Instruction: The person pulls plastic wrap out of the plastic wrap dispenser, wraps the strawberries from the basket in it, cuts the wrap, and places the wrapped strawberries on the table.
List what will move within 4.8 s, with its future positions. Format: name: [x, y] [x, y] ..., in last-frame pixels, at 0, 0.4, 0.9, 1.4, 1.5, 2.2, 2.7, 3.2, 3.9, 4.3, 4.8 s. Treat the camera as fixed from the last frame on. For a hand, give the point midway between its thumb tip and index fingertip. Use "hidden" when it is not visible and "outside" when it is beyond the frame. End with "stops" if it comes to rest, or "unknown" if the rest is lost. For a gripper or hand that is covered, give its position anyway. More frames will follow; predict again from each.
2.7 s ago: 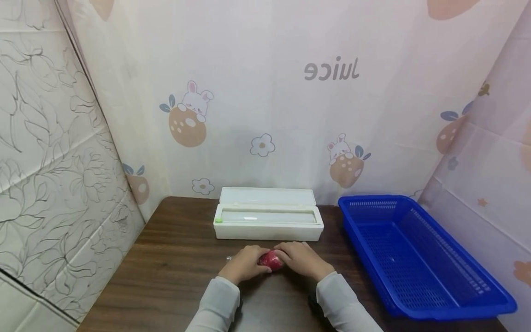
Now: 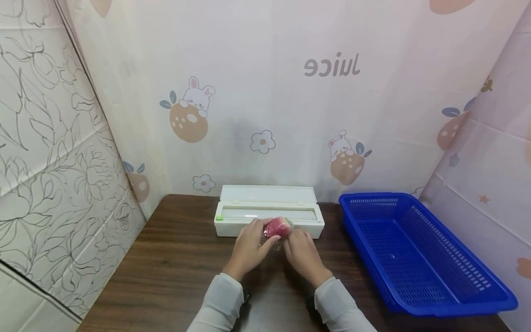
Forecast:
left hand: [283, 229] [284, 229] [285, 229] [288, 231] [288, 232] [283, 230] [282, 230] [283, 231] [277, 229] [272, 222] [273, 223]
right hand: [293, 241] [288, 230] [289, 230] [284, 236] [283, 239] [294, 229] [297, 225] [293, 230] [291, 228] [293, 224] [292, 223]

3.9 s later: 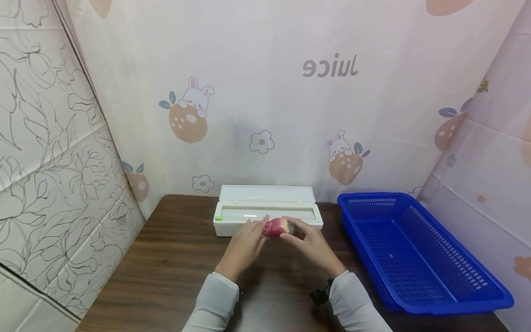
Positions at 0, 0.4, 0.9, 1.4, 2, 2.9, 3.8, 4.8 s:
red strawberry in plastic wrap: [278, 227] [278, 222] [277, 222] [276, 224] [273, 225] [270, 227] [270, 231] [267, 234]
right hand: [290, 228] [291, 224] [290, 223] [289, 226] [286, 227] [283, 226] [279, 229] [281, 233]

